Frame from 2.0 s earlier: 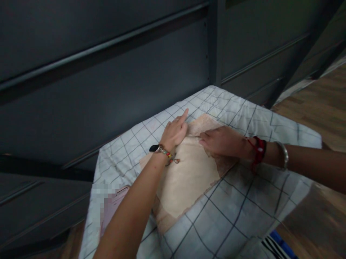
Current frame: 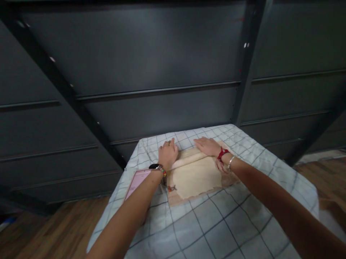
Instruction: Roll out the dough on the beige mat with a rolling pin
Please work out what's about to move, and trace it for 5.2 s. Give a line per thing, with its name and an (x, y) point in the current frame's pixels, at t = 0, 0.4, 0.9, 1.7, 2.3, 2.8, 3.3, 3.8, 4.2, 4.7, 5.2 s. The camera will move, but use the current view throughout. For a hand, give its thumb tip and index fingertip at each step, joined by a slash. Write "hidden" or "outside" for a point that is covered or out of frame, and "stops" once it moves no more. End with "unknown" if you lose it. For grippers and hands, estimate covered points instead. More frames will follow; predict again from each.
wooden rolling pin: (190, 160) (195, 165) (195, 166) (191, 160) (191, 165) (189, 169) (188, 166) (182, 176) (179, 170) (175, 173) (180, 177)
left hand: (176, 146)/(175, 139) (185, 158)/(183, 150) (185, 163)/(181, 153) (183, 153)/(182, 147) (186, 161)/(191, 155) (190, 175)/(191, 161) (187, 170)/(181, 159) (180, 186)/(173, 171) (181, 177)/(170, 165) (173, 181)/(162, 172) (179, 185)/(168, 172)
right hand: (195, 150)/(194, 146) (201, 157)/(197, 150) (201, 160)/(196, 155) (196, 158)/(193, 155) (196, 163)/(193, 158) (198, 175)/(191, 164) (194, 166)/(193, 159) (187, 169)/(182, 161) (179, 157)/(176, 158) (169, 161)/(165, 155) (181, 162)/(174, 155)

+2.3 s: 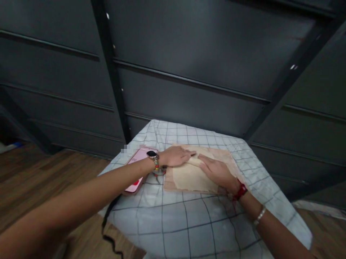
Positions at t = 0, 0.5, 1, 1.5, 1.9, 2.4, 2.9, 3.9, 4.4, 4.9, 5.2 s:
wooden rolling pin: (194, 161) (192, 164) (191, 161) (183, 167) (181, 161) (176, 162) (180, 167) (181, 162) (182, 155) (185, 155) (184, 150)
left hand: (191, 155)/(196, 152) (191, 170)/(196, 157) (189, 164)/(186, 151) (179, 175)/(176, 160) (182, 168)/(175, 153) (174, 168)/(165, 156) (178, 174)/(171, 159) (186, 173)/(175, 154) (183, 150)/(173, 145) (181, 148)/(175, 140) (177, 137)/(173, 132)
right hand: (200, 162)/(198, 156) (199, 172)/(195, 160) (197, 164)/(197, 156) (190, 163)/(187, 154) (184, 149)/(181, 149) (175, 149)/(172, 142) (186, 155)/(181, 146) (182, 151)/(179, 144) (183, 148)/(183, 142) (189, 147)/(188, 141) (188, 137)/(189, 133)

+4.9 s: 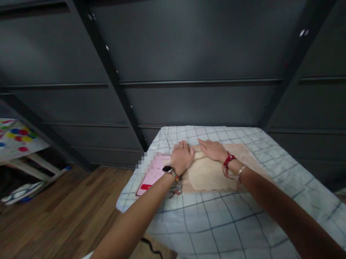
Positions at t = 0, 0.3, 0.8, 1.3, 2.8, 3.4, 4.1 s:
wooden rolling pin: (198, 155) (196, 151) (194, 147) (195, 149) (198, 149) (198, 154) (198, 162)
left hand: (193, 149)/(186, 143) (187, 140)/(183, 135) (184, 138)/(184, 138) (188, 141)/(187, 142) (189, 137)/(185, 135) unknown
right hand: (201, 147)/(199, 140) (198, 137)/(198, 133) (198, 132)/(199, 133) (196, 144)/(196, 139) (199, 137)/(199, 134) unknown

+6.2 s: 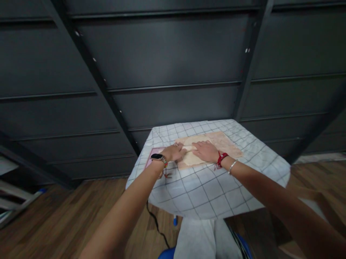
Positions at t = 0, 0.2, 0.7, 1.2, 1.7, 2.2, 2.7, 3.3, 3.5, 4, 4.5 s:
wooden rolling pin: (188, 148) (188, 147) (186, 139) (186, 141) (188, 150) (189, 146) (191, 143) (188, 147) stops
left hand: (185, 150)/(183, 147) (184, 145)/(183, 143) (180, 130)/(179, 130) (182, 133)/(181, 135) (189, 155)/(187, 146) (186, 139)/(187, 137) (189, 135)/(188, 132) (186, 142)/(188, 141) (187, 139)/(188, 140) (191, 139)/(192, 134) (188, 140)/(189, 135)
right hand: (193, 152)/(192, 145) (191, 148)/(192, 143) (188, 128)/(190, 130) (189, 134)/(189, 136) (194, 153)/(194, 147) (192, 142)/(193, 140) (198, 139)/(197, 140) (192, 147)/(187, 146) (196, 140)/(196, 142) (187, 152)/(187, 148) (192, 148)/(191, 145)

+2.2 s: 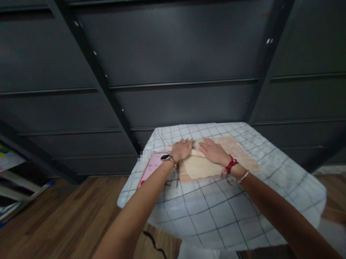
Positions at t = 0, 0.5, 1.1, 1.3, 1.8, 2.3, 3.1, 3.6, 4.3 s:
left hand: (191, 144)/(193, 141) (195, 139)/(195, 135) (191, 147)/(194, 146) (192, 144)/(194, 144) (197, 144)/(199, 138) (194, 145)/(195, 139) stops
right hand: (199, 149)/(199, 146) (205, 144)/(204, 145) (199, 155)/(193, 153) (203, 146)/(203, 148) (193, 160)/(192, 154) (198, 157)/(197, 152) (202, 155)/(196, 150) stops

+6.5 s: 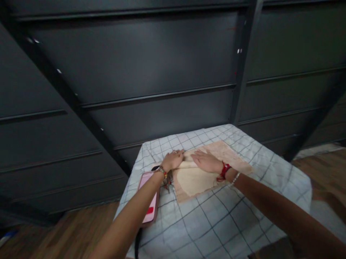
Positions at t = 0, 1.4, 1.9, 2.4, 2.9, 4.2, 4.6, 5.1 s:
wooden rolling pin: (185, 165) (185, 161) (185, 166) (185, 163) (185, 168) (185, 167) (184, 172) (186, 170)
left hand: (183, 154)/(184, 151) (184, 154)/(183, 146) (184, 155)/(184, 150) (184, 157)/(184, 152) (184, 157)/(184, 152) (184, 159)/(185, 154) (183, 163)/(186, 156) (184, 161)/(184, 156)

